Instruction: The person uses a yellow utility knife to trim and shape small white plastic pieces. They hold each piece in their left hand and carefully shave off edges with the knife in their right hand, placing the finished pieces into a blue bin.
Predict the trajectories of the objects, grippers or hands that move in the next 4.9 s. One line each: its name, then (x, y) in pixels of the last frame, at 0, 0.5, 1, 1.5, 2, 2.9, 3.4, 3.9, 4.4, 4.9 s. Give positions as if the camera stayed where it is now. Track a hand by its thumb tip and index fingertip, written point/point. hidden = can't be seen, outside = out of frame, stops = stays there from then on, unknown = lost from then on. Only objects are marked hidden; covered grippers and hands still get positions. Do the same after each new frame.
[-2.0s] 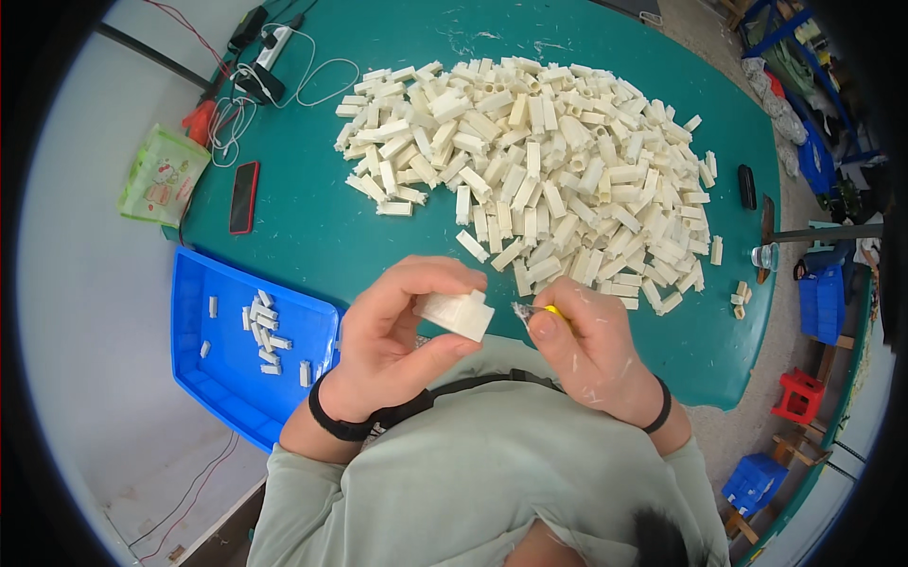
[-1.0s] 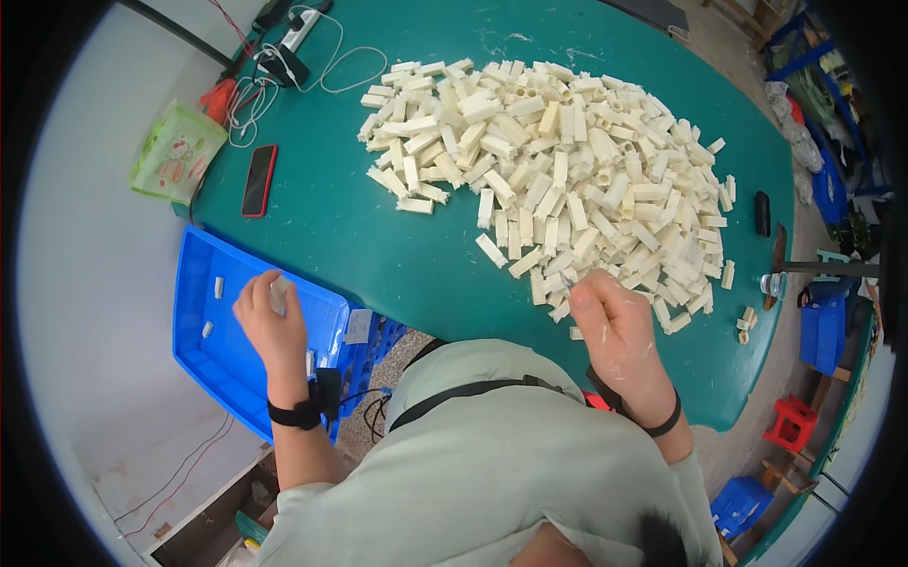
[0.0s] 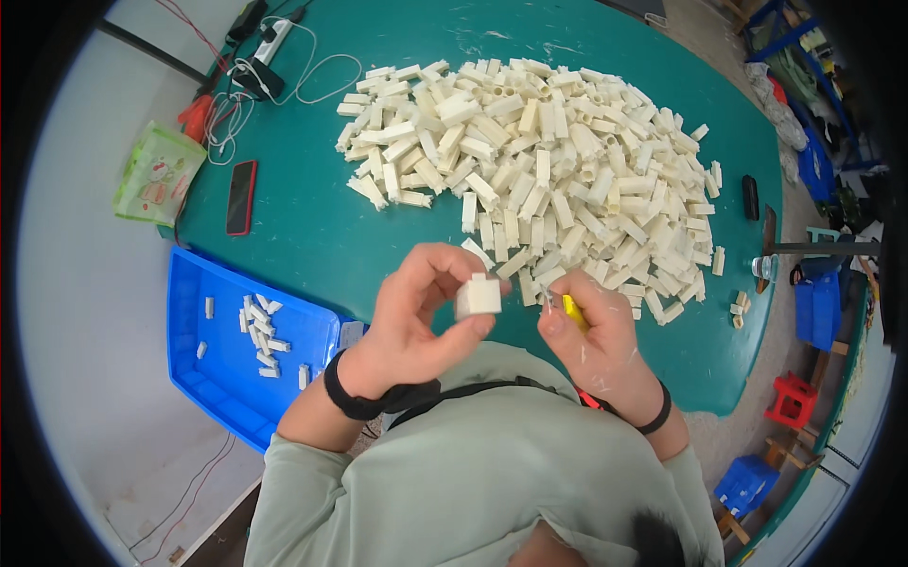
yellow utility knife: (569, 308) (576, 349) (565, 361) (568, 358) (583, 319) (561, 363) (577, 329) (559, 354) (571, 315) (552, 363)
small white plastic piece: (478, 296) (500, 366) (507, 377) (521, 381) (539, 419) (512, 387) (500, 395) (500, 384) (489, 381) (494, 347)
left hand: (485, 318)/(473, 276) (508, 379)/(492, 321) (512, 368)/(489, 331) (509, 369)/(491, 340) (528, 402)/(542, 370) (506, 397)/(492, 336) (498, 418)/(503, 351) (482, 356)/(481, 348) (486, 364)/(474, 338) (468, 331)/(459, 269)
right hand: (534, 317)/(550, 312) (538, 367)/(556, 347) (532, 377)/(558, 363) (530, 375)/(566, 362) (556, 329)/(578, 333) (523, 384)/(558, 364) (548, 341)/(570, 340) (529, 365)/(554, 362) (541, 321)/(562, 329) (509, 390)/(528, 354)

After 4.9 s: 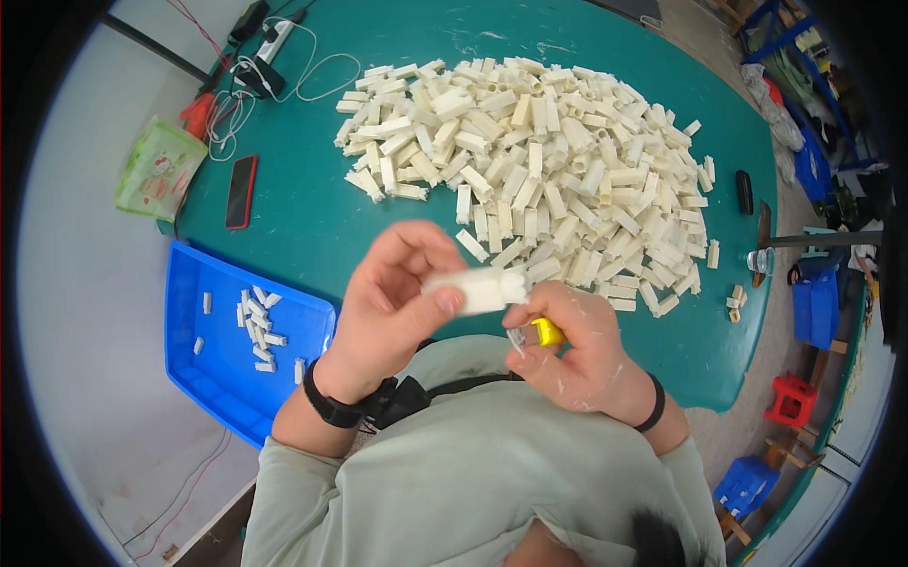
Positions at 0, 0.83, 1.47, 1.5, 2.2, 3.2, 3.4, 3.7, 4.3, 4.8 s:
yellow utility knife: (542, 333) (553, 316) (549, 316) (549, 316) (587, 272) (544, 266) (542, 301) (549, 318) stops
small white plastic piece: (478, 291) (527, 260) (518, 251) (517, 251) (274, 303) (273, 318) stops
small white plastic piece: (370, 186) (370, 186) (370, 186) (370, 186) (370, 186) (454, 242) (476, 279) (486, 297) (482, 313) (486, 308)
left hand: (459, 299)/(450, 240) (491, 310)/(493, 291) (494, 308)/(494, 298) (493, 309)/(492, 300) (282, 304)/(273, 296) (447, 268)/(459, 224) (488, 312)/(492, 260) (490, 332)/(491, 284) (496, 328)/(472, 288) (499, 323)/(468, 289)
right hand: (499, 360)/(518, 326) (527, 330)/(544, 328) (519, 330)/(543, 327) (518, 329)/(544, 326) (578, 276)/(572, 289) (529, 272)/(536, 282) (521, 311)/(536, 312) (521, 330)/(538, 326) (520, 338)/(545, 334) (519, 334)/(547, 332)

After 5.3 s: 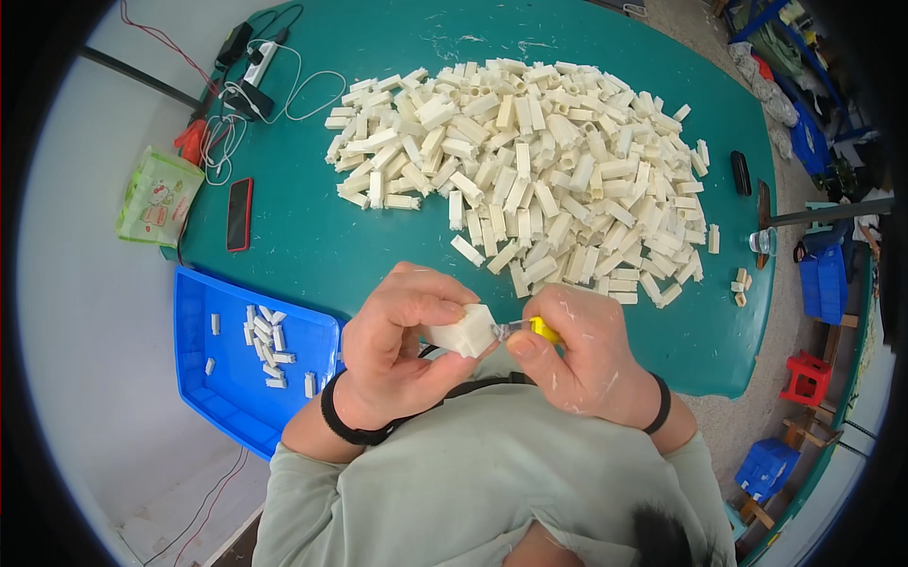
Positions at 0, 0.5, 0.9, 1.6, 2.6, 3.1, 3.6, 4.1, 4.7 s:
yellow utility knife: (536, 327) (546, 305) (531, 328) (544, 285) (546, 290) (533, 311) (542, 306) (529, 304) (534, 293)
small white plastic piece: (463, 330) (453, 297) (450, 316) (464, 364) (474, 327) (478, 280) (484, 294) (497, 246) (498, 248)
left hand: (481, 346)/(453, 315) (475, 333)/(466, 272) (470, 332)/(462, 281) (470, 384)/(465, 328) (474, 331)/(459, 300) (470, 303)/(459, 230) (472, 317)/(461, 274) (460, 296)/(465, 285) (468, 300)/(463, 296)
right hand: (502, 343)/(540, 334) (517, 316)/(546, 322) (499, 344)/(531, 332) (508, 306)/(545, 304) (512, 290)/(539, 302) (497, 335)/(518, 311) (510, 322)/(535, 314) (502, 317)/(527, 318) (503, 305)/(529, 306)

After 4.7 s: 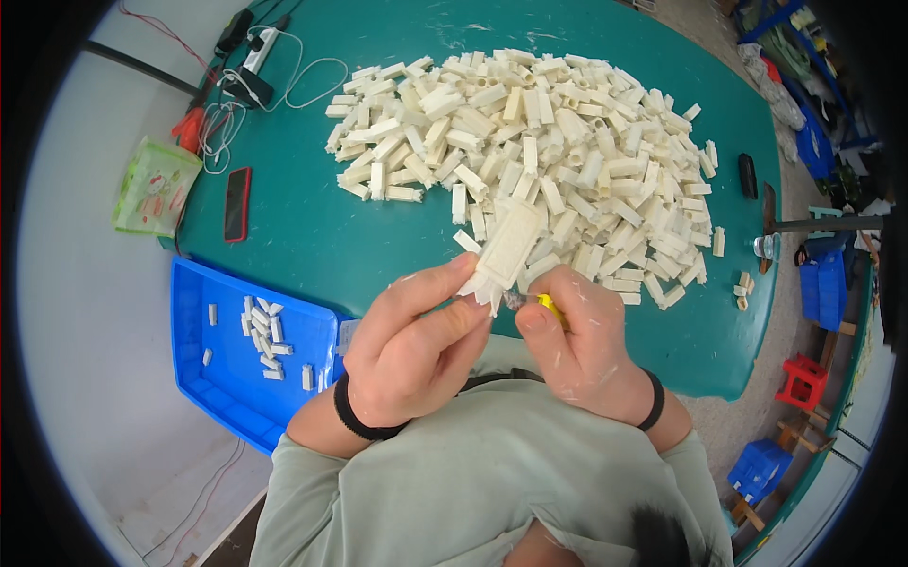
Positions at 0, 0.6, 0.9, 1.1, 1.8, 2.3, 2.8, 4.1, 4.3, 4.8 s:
yellow utility knife: (542, 302) (552, 265) (555, 250) (558, 241) (566, 322) (597, 327) (607, 339) (556, 316) (565, 325) (576, 318)
small white plastic piece: (505, 251) (325, 320) (282, 337) stops
small white plastic piece: (404, 193) (404, 193) (408, 191) (419, 191) (506, 290) (515, 303) (532, 295) (529, 282) (525, 288) (523, 305)
left hand: (473, 306)/(469, 305) (320, 266)/(313, 255) (412, 205)/(415, 192) (417, 212)/(419, 195) (503, 296)/(485, 242) (480, 322)/(470, 294) (485, 328)/(480, 308) (486, 321)/(478, 318) (483, 320)/(472, 314) (500, 320)/(509, 269)
right hand: (510, 314)/(536, 313) (556, 259)/(557, 281) (566, 247)/(564, 271) (555, 249)/(556, 268) (504, 342)/(530, 293) (533, 330)/(575, 256) (569, 340)/(590, 283) (516, 324)/(551, 303) (530, 331)/(556, 302) (523, 318)/(543, 265)

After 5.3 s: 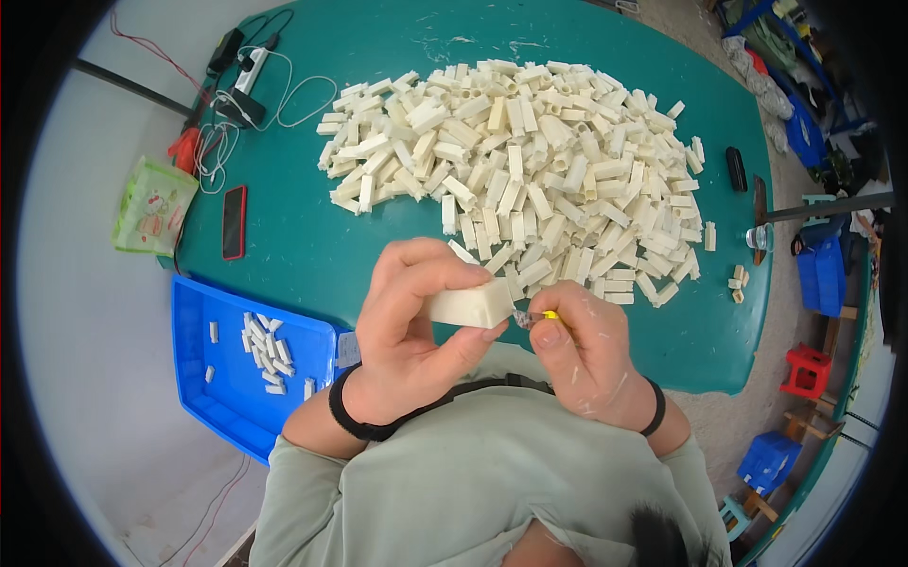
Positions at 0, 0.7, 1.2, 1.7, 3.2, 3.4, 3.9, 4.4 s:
yellow utility knife: (545, 316) (543, 327) (548, 332) (547, 336) (550, 348) (550, 346) (554, 332) (549, 316)
small white plastic piece: (471, 305) (471, 318) (471, 325) (473, 326) (473, 344) (476, 346) (484, 346) (464, 320)
left hand: (490, 325)/(478, 272) (494, 333)/(449, 301) (493, 347)/(455, 302) (494, 348)/(460, 305) (493, 367)/(467, 323) (497, 369)/(473, 322) (501, 371)/(482, 326) (498, 337)/(478, 284)
right hand: (526, 327)/(536, 321) (513, 337)/(541, 331) (520, 343)/(549, 338) (516, 350)/(548, 341) (518, 368)/(552, 350) (517, 365)/(555, 347) (523, 346)/(556, 335) (527, 329)/(549, 326)

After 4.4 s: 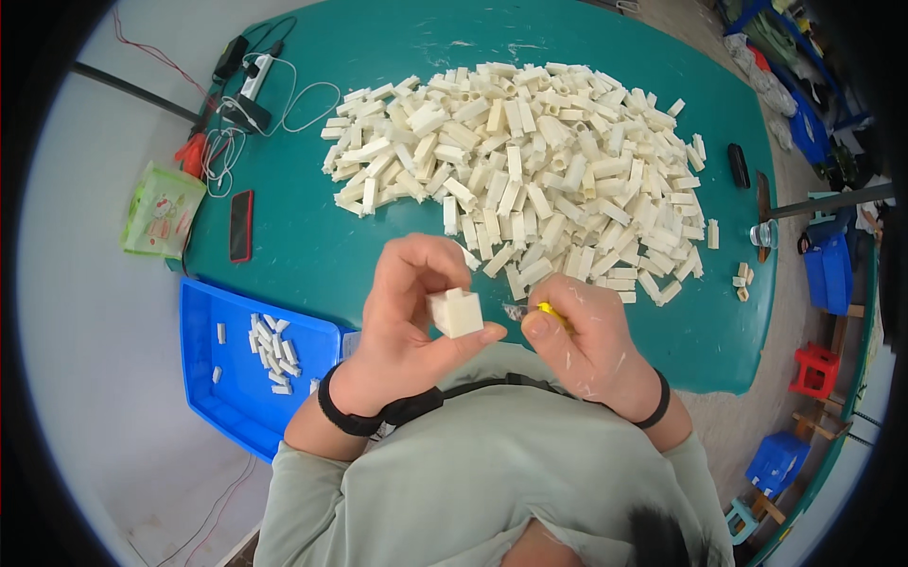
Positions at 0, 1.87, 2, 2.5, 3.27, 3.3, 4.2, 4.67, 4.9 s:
yellow utility knife: (542, 309) (533, 337) (535, 332) (527, 353) (526, 356) (525, 353) (554, 256) (528, 259) (526, 277)
small white plastic piece: (455, 312) (470, 328) (470, 327) (443, 275) (476, 355) (476, 355) (290, 336) stops
small white plastic piece: (370, 196) (370, 196) (370, 196) (370, 196) (370, 196) (370, 196) (368, 187) (432, 228) (460, 259)
left hand: (489, 329)/(469, 277) (462, 347)/(461, 329) (463, 361)/(460, 352) (418, 318)/(389, 272) (445, 376)/(458, 299) (441, 374)/(454, 299) (379, 201)/(365, 185) (440, 264)/(448, 220) (472, 296)/(474, 241)
right hand: (519, 321)/(543, 320) (505, 347)/(535, 352) (511, 331)/(539, 340) (484, 367)/(500, 345) (480, 376)/(499, 350) (479, 376)/(500, 348) (514, 255)/(532, 258) (485, 271)/(504, 255) (498, 295)/(514, 284)

